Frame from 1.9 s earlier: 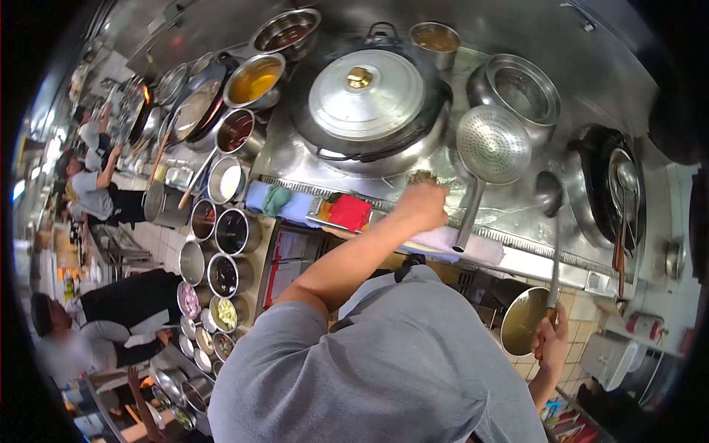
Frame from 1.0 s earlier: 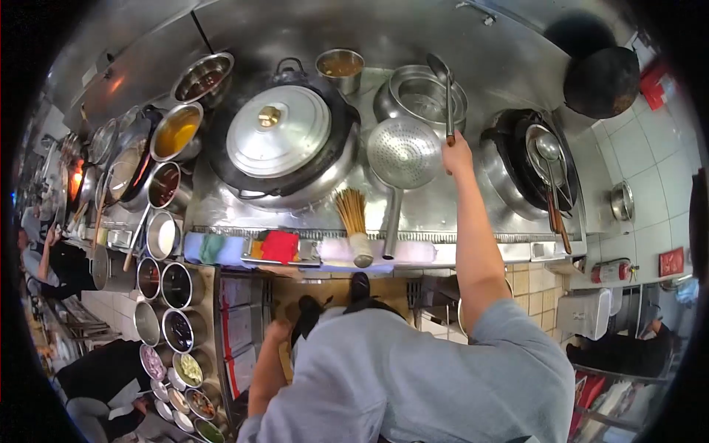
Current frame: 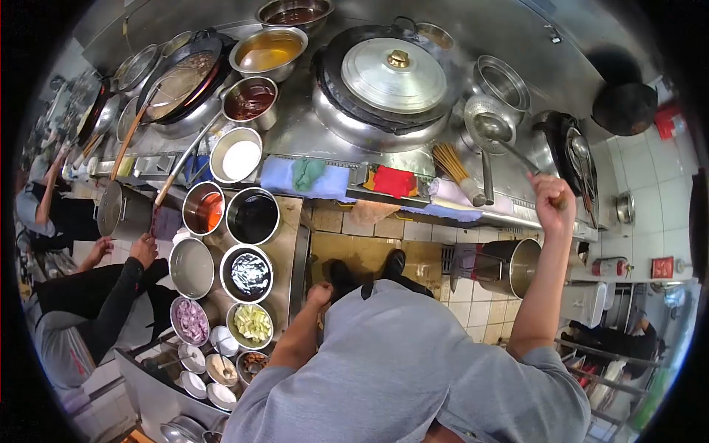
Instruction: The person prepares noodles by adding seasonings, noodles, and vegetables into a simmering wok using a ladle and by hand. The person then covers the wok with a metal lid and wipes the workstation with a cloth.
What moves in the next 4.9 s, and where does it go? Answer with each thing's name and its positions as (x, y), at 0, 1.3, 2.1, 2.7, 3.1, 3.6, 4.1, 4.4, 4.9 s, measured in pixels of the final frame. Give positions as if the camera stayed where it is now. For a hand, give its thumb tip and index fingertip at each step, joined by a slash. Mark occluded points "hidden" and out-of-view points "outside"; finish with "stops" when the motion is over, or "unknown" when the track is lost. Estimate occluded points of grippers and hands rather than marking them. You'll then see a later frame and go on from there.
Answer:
long steel ladle with wooden handle: (516, 154) (502, 165) (494, 179) stops
left hand: (331, 287)/(330, 287) (336, 310)/(331, 307) (355, 349)/(351, 346) (351, 353)/(346, 350) (346, 369)/(341, 366) (342, 366)/(338, 362) (341, 363)/(338, 359) (349, 368)/(341, 367) (348, 367)/(346, 365)
right hand: (556, 179)/(535, 169) (507, 215)/(512, 195) (478, 275)/(472, 279) (432, 316)/(428, 314) (443, 346)/(441, 347) (438, 353)/(436, 354) (436, 349)/(434, 349) (424, 347)/(423, 347) (420, 341)/(421, 343)

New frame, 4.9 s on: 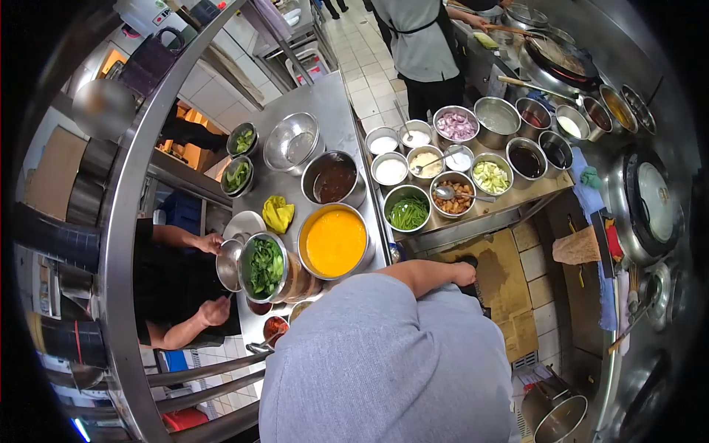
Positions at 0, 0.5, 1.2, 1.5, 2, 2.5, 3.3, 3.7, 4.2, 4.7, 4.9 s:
left hand: (472, 285)/(468, 285) (473, 294)/(470, 291) (443, 267)/(442, 263) (468, 267)/(466, 264) (479, 274)/(479, 272) (480, 286)/(479, 282) (454, 273)/(450, 272) (469, 284)/(462, 285) (458, 279)/(455, 279) stops
right hand: (494, 352)/(490, 354) (493, 358)/(488, 361) (475, 361)/(475, 359) (487, 360)/(486, 359) (454, 385)/(453, 383) (479, 375)/(477, 371) (478, 369)/(475, 367) (485, 366)/(482, 365) (480, 374)/(478, 370) stops

